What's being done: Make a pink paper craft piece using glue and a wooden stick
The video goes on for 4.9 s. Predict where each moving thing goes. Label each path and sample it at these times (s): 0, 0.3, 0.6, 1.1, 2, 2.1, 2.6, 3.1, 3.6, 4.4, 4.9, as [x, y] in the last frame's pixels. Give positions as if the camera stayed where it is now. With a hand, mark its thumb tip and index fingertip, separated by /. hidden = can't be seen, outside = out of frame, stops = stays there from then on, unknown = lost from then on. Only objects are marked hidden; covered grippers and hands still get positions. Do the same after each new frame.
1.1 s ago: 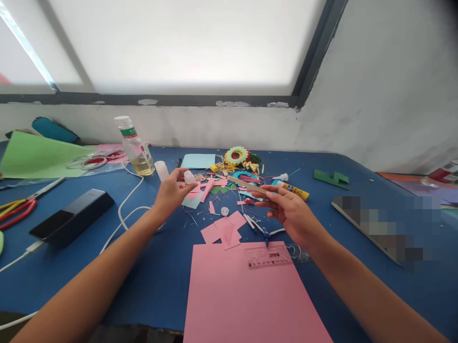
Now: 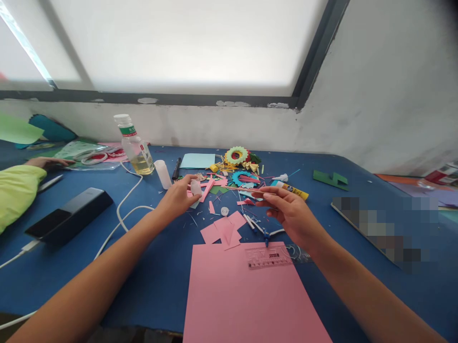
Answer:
wooden craft stick: [248, 191] [246, 193] [243, 195] [228, 215] [226, 212] [227, 212] [228, 214] [229, 215] [232, 201] [235, 207] [236, 209]
left hand: [199, 194]/[198, 179] [200, 195]/[199, 179] [202, 190]/[198, 174] [243, 230]/[248, 234] [237, 222]/[238, 234] [238, 223]/[236, 234] [232, 223]/[230, 236] [227, 218]/[223, 233] [230, 222]/[234, 218] [233, 216]/[238, 214] [230, 223]/[237, 222]
right hand: [262, 193]/[258, 192] [266, 205]/[264, 201] [268, 211]/[264, 209] [255, 237]/[239, 235] [252, 233]/[242, 234] [252, 233]/[242, 233] [250, 240]/[238, 234] [248, 239]/[236, 235] [245, 237]/[234, 229] [235, 231]/[226, 231] [232, 234]/[231, 246]

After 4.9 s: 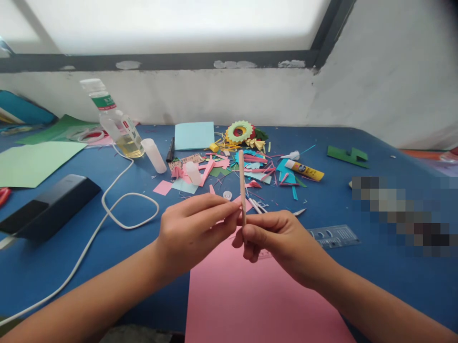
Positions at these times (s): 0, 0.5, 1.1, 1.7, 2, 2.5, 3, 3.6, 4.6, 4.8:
wooden craft stick: [243, 195] [238, 199] [235, 203] [238, 204] [243, 195] [238, 196] [238, 200] [234, 193] [242, 218] [247, 232]
left hand: [235, 214]/[244, 213] [236, 216]/[234, 219] [232, 212]/[232, 216] [231, 212]/[231, 219] [238, 212]/[235, 215] [234, 209]/[240, 218] [236, 212]/[243, 217] [221, 190]/[219, 194] [238, 225]/[240, 230] [242, 226]/[244, 238]
right hand: [238, 228]/[237, 244] [234, 230]/[239, 255] [237, 229]/[231, 246] [237, 225]/[231, 243] [243, 223]/[229, 229] [243, 223]/[231, 229] [245, 214]/[258, 237] [254, 210]/[245, 223] [249, 223]/[237, 224] [254, 214]/[244, 221]

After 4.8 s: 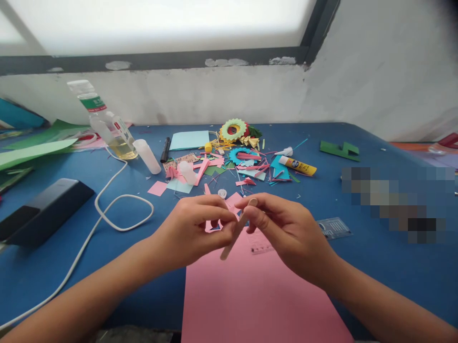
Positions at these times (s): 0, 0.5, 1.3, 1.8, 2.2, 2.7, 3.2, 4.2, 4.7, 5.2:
wooden craft stick: [238, 229] [241, 243] [239, 230] [240, 230] [241, 229] [247, 240] [244, 235] [239, 244] [237, 243] [240, 245]
left hand: [234, 223]/[236, 235] [232, 226]/[237, 236] [236, 224]/[242, 228] [237, 229]/[244, 237] [234, 229]/[238, 240] [228, 221]/[231, 229] [227, 203]/[229, 208] [239, 234]/[250, 243] [236, 228]/[241, 239] [235, 231]/[238, 237]
right hand: [245, 211]/[235, 218] [249, 204]/[246, 205] [255, 204]/[249, 205] [256, 214]/[244, 213] [256, 215]/[245, 214] [260, 201]/[259, 207] [259, 200]/[258, 204] [251, 214]/[249, 214] [251, 211]/[246, 212] [250, 207]/[248, 208]

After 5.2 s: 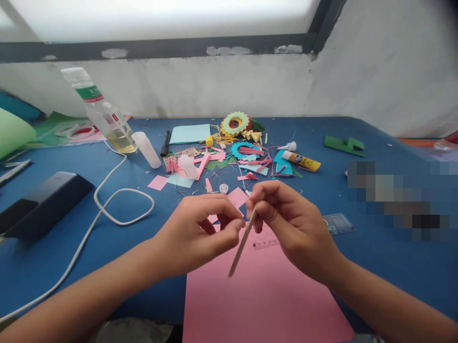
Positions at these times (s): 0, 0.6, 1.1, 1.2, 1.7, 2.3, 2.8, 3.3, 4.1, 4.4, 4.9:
wooden craft stick: [243, 240] [242, 238] [251, 239] [251, 237] [251, 211] [243, 219] [244, 220] [245, 220] [244, 229] [243, 234] [260, 246]
left hand: [237, 226]/[241, 232] [245, 222]/[250, 228] [220, 185]/[212, 209] [221, 185]/[210, 209] [244, 224]/[244, 223] [235, 221]/[241, 228] [238, 220]/[240, 232] [235, 225]/[243, 231] [237, 227]/[241, 240] [236, 229]/[240, 240] [242, 238]/[242, 246]
right hand: [254, 202]/[252, 202] [257, 200]/[254, 205] [268, 193]/[265, 197] [268, 192]/[265, 196] [271, 195]/[270, 203] [258, 211]/[255, 209] [263, 197]/[262, 198] [259, 200]/[257, 199] [258, 202]/[256, 203] [260, 196]/[260, 200] [260, 194]/[256, 199]

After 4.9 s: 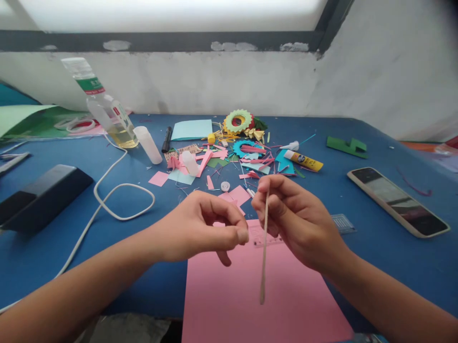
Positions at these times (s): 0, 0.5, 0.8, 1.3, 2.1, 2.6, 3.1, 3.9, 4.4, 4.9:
wooden craft stick: [265, 244] [249, 223] [250, 215] [251, 218] [246, 222] [235, 230] [235, 232] [236, 225] [245, 241] [249, 229]
left hand: [246, 236]/[246, 244] [236, 198]/[240, 189] [250, 214]/[248, 225] [242, 227]/[243, 249] [242, 209]/[235, 240] [247, 214]/[228, 243] [250, 222]/[248, 240] [250, 212]/[229, 244] [247, 233]/[263, 248] [253, 227]/[263, 235]
right hand: [265, 191]/[261, 196] [268, 184]/[267, 184] [267, 190]/[268, 188] [263, 193]/[263, 191] [258, 197]/[259, 198] [255, 202]/[256, 204] [255, 198]/[254, 202] [249, 214]/[249, 217] [256, 196]/[250, 198] [263, 200]/[258, 186]

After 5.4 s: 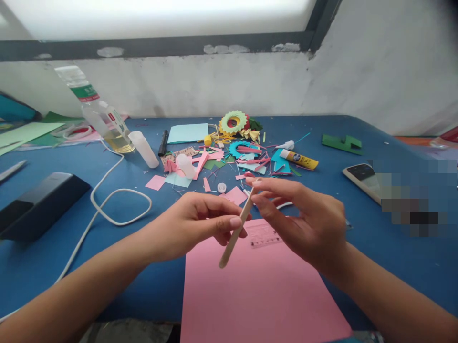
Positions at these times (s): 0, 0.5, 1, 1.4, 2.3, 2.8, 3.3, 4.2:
wooden craft stick: [239, 227] [241, 228] [243, 234] [244, 239] [243, 228] [242, 230] stops
left hand: [244, 223]/[249, 230] [245, 221]/[249, 227] [250, 229]/[250, 233] [250, 234]/[261, 239] [248, 225]/[254, 226] [248, 225]/[250, 230] [251, 228]/[250, 230] [249, 229]/[253, 232]
right hand: [256, 199]/[251, 194] [252, 210]/[245, 207] [253, 217]/[252, 217] [248, 219]/[254, 225] [266, 198]/[264, 212] [248, 216]/[245, 219] [248, 216]/[247, 218] [251, 210]/[257, 219]

